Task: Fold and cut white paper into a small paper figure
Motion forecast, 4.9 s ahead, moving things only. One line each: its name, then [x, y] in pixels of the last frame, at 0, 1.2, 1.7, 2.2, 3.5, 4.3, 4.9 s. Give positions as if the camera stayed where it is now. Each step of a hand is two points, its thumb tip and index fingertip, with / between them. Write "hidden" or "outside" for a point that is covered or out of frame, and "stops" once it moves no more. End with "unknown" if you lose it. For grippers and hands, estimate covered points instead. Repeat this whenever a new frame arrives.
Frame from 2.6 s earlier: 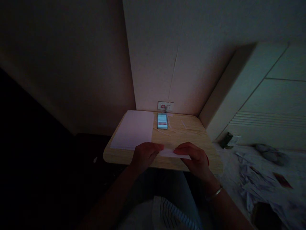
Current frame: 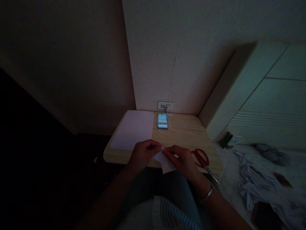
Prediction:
folded white paper: [165, 160] [161, 138] [163, 149] [158, 146] [153, 146] [159, 150] [160, 152]
red-handled scissors: [205, 164] [205, 164] [205, 164] [204, 163] [193, 157] [181, 177] [179, 179]
left hand: [162, 148]/[161, 147] [152, 144]/[151, 141] [164, 154]/[160, 142] [160, 152]/[158, 142] [155, 150]/[151, 138] [162, 156]/[157, 140] [163, 157]/[157, 140]
right hand: [165, 153]/[162, 153] [177, 139]/[171, 140] [166, 149]/[167, 155] [200, 155]/[189, 150] [195, 163]/[188, 154] [177, 183]/[172, 165] [173, 180]/[166, 170]

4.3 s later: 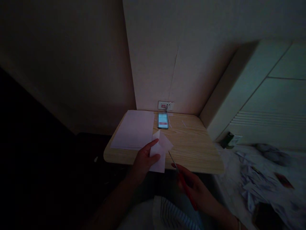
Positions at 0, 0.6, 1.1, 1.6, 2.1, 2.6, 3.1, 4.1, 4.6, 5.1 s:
folded white paper: [160, 150] [160, 152] [160, 155] [160, 155] [161, 156] [160, 157] [160, 157] [162, 159] stops
red-handled scissors: [182, 178] [180, 179] [179, 177] [179, 176] [178, 176] [178, 177] [177, 174] stops
left hand: [162, 155]/[157, 140] [163, 157]/[158, 140] [165, 160]/[159, 142] [165, 160]/[159, 142] [165, 160]/[159, 141] [164, 160]/[158, 140] [164, 161]/[159, 141] [166, 163]/[161, 142] [166, 164]/[162, 141] [167, 167]/[163, 142]
right hand: [177, 184]/[172, 165] [173, 180]/[167, 170] [173, 177]/[166, 168] [173, 177]/[167, 168] [173, 177]/[166, 169] [173, 177]/[165, 169] [172, 176]/[165, 169] [172, 174]/[169, 179] stops

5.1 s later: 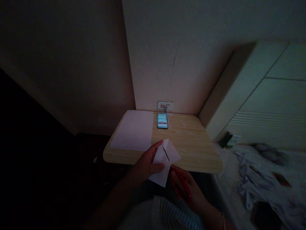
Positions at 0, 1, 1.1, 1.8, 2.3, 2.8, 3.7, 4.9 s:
folded white paper: [162, 161] [158, 161] [158, 162] [158, 169] [158, 171] [158, 171] [145, 153] [158, 145]
red-handled scissors: [176, 172] [173, 175] [173, 175] [171, 174] [170, 173] [170, 172] [174, 149] [179, 144]
left hand: [166, 167]/[162, 142] [158, 148]/[158, 146] [159, 149]/[158, 146] [158, 148]/[158, 148] [160, 148]/[158, 148] [160, 149]/[158, 148] [152, 137]/[154, 139] [156, 153]/[151, 137]
right hand: [170, 173]/[168, 179] [168, 176]/[162, 169] [167, 176]/[161, 170] [167, 174]/[166, 179] [165, 172]/[165, 180] [165, 172]/[165, 180] [170, 148]/[171, 143] [163, 149]/[163, 153]

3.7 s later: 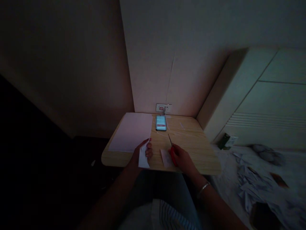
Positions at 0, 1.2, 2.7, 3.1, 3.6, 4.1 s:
folded white paper: [143, 156] [156, 147] [160, 168] [165, 168] [164, 163] [164, 169]
red-handled scissors: [173, 151] [177, 146] stops
left hand: [151, 140]/[152, 141] [155, 155]/[150, 140] [159, 154]/[161, 153] [160, 156]/[160, 158] [160, 158]/[158, 156] [162, 161]/[164, 161]
right hand: [169, 150]/[170, 145] [161, 151]/[162, 155] [168, 168]/[160, 170] [171, 164]/[167, 168] [170, 154]/[172, 158] [165, 162]/[166, 164]

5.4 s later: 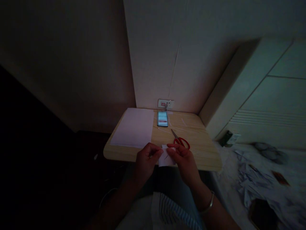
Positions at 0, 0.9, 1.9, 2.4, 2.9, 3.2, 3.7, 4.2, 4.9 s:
folded white paper: [165, 158] [165, 153] [164, 157] [165, 164] [165, 165] [164, 165] [163, 161] [163, 162] [164, 165]
left hand: [161, 151]/[159, 152] [161, 146]/[160, 152] [162, 152]/[159, 156] [164, 157]/[160, 162] [163, 159]/[159, 162] [163, 158]/[160, 162] [162, 156]/[158, 160] [160, 161]/[160, 159] [157, 160]/[159, 160]
right hand: [168, 149]/[167, 148] [171, 145]/[170, 147] [167, 149]/[168, 154] [164, 151]/[164, 155] [167, 154]/[168, 159] [166, 159]/[170, 164] [169, 161]/[167, 161] [168, 161]/[168, 164] [171, 163]/[169, 160]

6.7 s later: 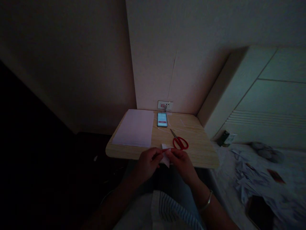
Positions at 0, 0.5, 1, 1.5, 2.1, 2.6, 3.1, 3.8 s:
folded white paper: [165, 158] [168, 161] [168, 161] [161, 156] [159, 164] [161, 165] [162, 167] [163, 170]
left hand: [162, 155]/[163, 158] [167, 156]/[167, 158] [166, 156]/[167, 160] [161, 155]/[162, 154] [160, 155]/[157, 163] [162, 157]/[160, 163] [146, 148]/[149, 150] [136, 142]/[137, 147]
right hand: [166, 153]/[163, 155] [168, 153]/[169, 155] [178, 145]/[176, 147] [162, 160]/[163, 165] [160, 169]/[163, 173] [161, 170]/[159, 178] [164, 173]/[163, 184] [169, 174]/[169, 190]

